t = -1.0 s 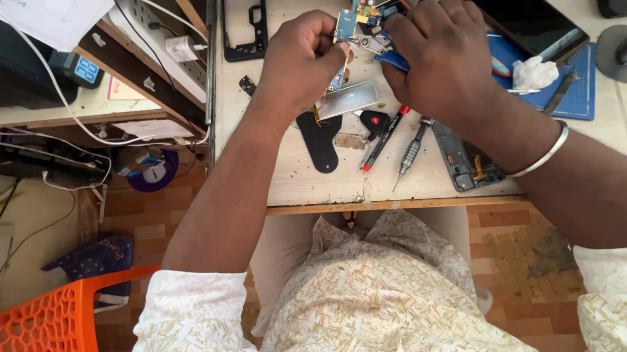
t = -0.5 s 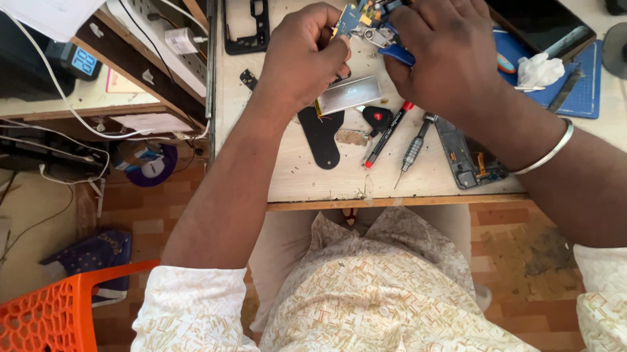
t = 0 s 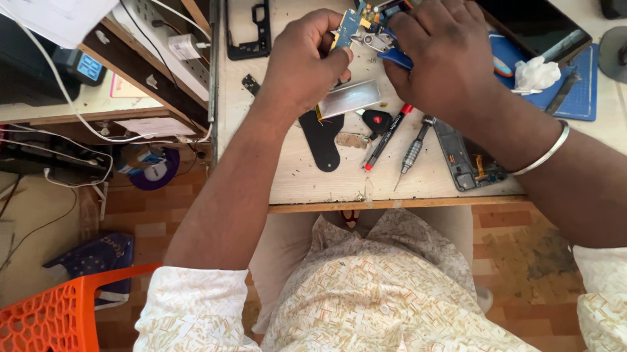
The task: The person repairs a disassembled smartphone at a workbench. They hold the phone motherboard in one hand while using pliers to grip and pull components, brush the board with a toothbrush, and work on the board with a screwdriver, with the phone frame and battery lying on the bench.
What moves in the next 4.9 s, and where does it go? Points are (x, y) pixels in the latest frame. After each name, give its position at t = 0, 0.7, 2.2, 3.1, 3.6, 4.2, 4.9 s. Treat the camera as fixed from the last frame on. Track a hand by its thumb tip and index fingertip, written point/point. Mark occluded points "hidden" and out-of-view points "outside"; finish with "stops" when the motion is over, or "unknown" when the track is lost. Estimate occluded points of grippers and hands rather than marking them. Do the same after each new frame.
right hand: (398, 64)/(398, 31) (396, 62)/(398, 28) (397, 64)/(397, 30) (397, 66)/(400, 40) stops

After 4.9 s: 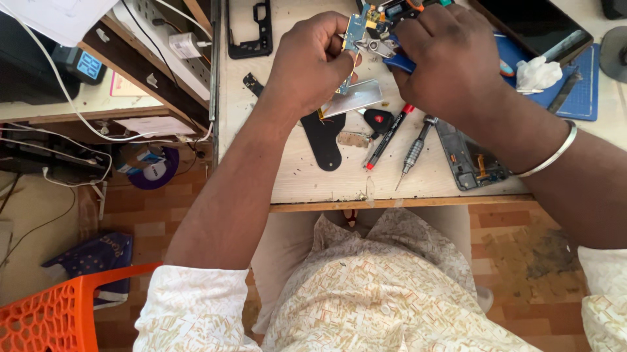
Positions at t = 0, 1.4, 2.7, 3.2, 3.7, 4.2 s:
blue phone motherboard: (354, 36) (351, 35) (342, 42) (339, 40) stops
blue-handled cutting pliers: (391, 54) (388, 54) (399, 69) stops
left hand: (354, 56)/(356, 38) (350, 50)/(354, 37) (338, 52)/(345, 41) (335, 49)/(343, 38) stops
right hand: (401, 69)/(406, 43) (399, 65)/(402, 43) outside outside outside (618, 82)/outside

